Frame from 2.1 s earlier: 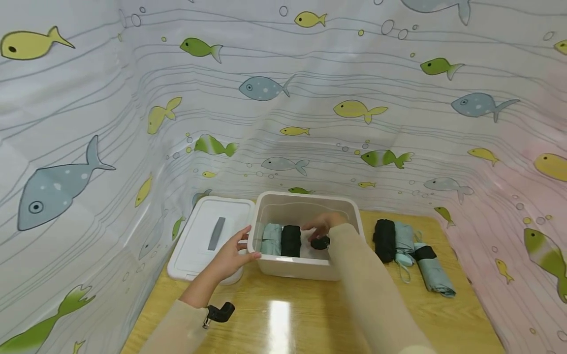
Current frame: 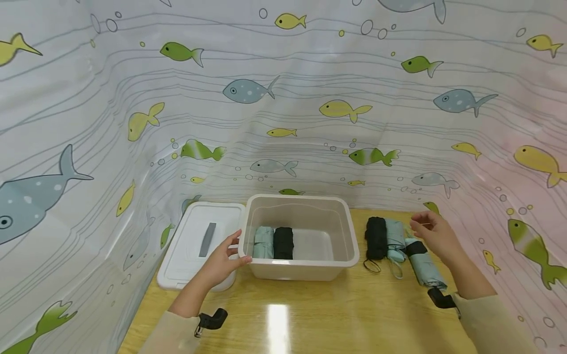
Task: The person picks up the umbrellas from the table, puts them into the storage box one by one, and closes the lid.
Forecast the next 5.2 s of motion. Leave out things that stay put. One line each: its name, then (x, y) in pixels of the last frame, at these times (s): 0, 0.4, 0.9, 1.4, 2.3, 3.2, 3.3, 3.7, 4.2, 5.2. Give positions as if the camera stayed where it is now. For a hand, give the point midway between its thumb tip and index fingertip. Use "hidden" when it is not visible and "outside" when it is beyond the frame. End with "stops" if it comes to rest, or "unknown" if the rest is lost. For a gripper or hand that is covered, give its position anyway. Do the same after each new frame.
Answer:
light blue folded umbrella with black band: (424, 265) (424, 265) (424, 265) (424, 265) (419, 263) (416, 262) (416, 262) (415, 263) (421, 259) (400, 228)
right hand: (407, 220) (420, 232) (426, 244) (428, 255) (421, 257) (417, 255) (418, 256) (418, 257) (424, 251) (400, 222)

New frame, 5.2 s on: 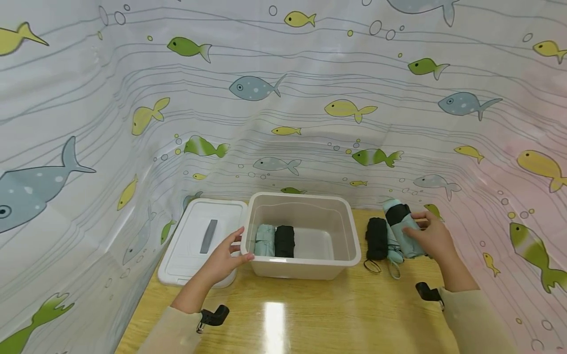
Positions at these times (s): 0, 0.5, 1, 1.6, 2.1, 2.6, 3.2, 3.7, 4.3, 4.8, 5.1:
light blue folded umbrella with black band: (404, 228) (385, 218) (358, 212) (326, 224) (330, 236) (319, 232) (313, 240) (309, 242) (302, 242) stops
right hand: (402, 223) (384, 211) (353, 206) (319, 220) (321, 231) (309, 226) (302, 234) (300, 235) (293, 232) stops

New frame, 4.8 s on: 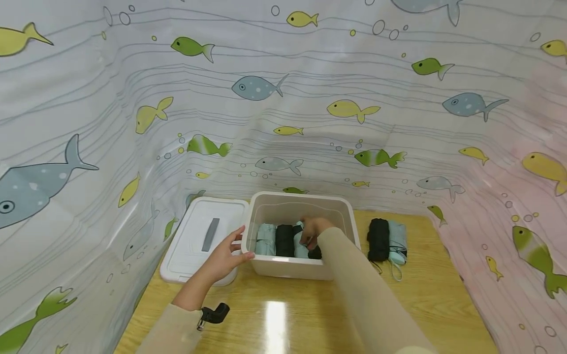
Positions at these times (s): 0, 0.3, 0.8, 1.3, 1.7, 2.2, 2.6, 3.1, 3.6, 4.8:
right hand: (294, 233) (294, 233) (294, 234) (294, 232) (294, 232) (295, 230) (294, 228) (299, 227) (304, 227) (354, 218)

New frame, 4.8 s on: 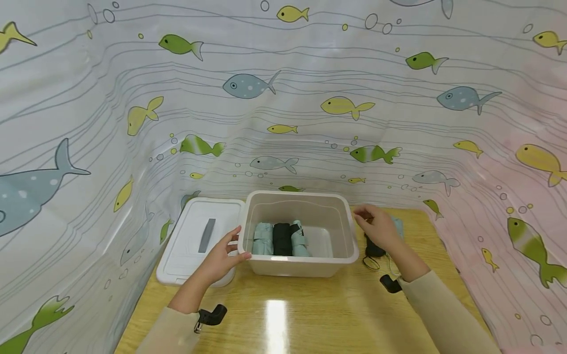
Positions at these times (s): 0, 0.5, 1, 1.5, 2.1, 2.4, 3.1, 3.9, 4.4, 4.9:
light blue folded umbrella with wrist loop: (399, 229) (399, 229) (399, 229) (399, 229) (399, 229) (395, 237) (395, 238) (394, 241) stops
right hand: (350, 216) (372, 222) (391, 223) (399, 229) (401, 237) (397, 237) (397, 241) (401, 244) (395, 240) (396, 240)

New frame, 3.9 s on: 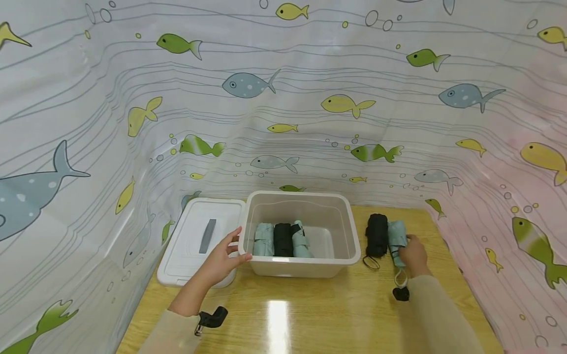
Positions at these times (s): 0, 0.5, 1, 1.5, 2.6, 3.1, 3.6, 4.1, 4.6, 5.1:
light blue folded umbrella with wrist loop: (397, 242) (396, 244) (397, 244) (397, 244) (401, 253) (408, 246) (404, 233) (393, 223) (376, 216) (348, 213)
right hand: (403, 244) (397, 240) (398, 240) (397, 240) (403, 247) (410, 238) (404, 223) (392, 212) (373, 204) (344, 202)

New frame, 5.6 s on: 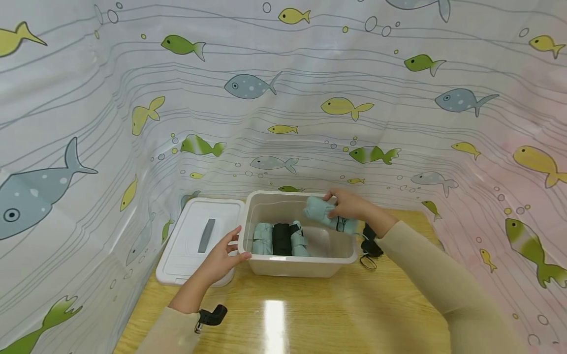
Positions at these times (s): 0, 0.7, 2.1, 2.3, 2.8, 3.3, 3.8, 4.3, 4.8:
light blue folded umbrella with wrist loop: (330, 215) (321, 226) (314, 238) (313, 239) stops
right hand: (321, 209) (313, 221) (311, 237) (312, 238) (314, 243) (315, 243) (313, 245) (312, 244) (308, 241)

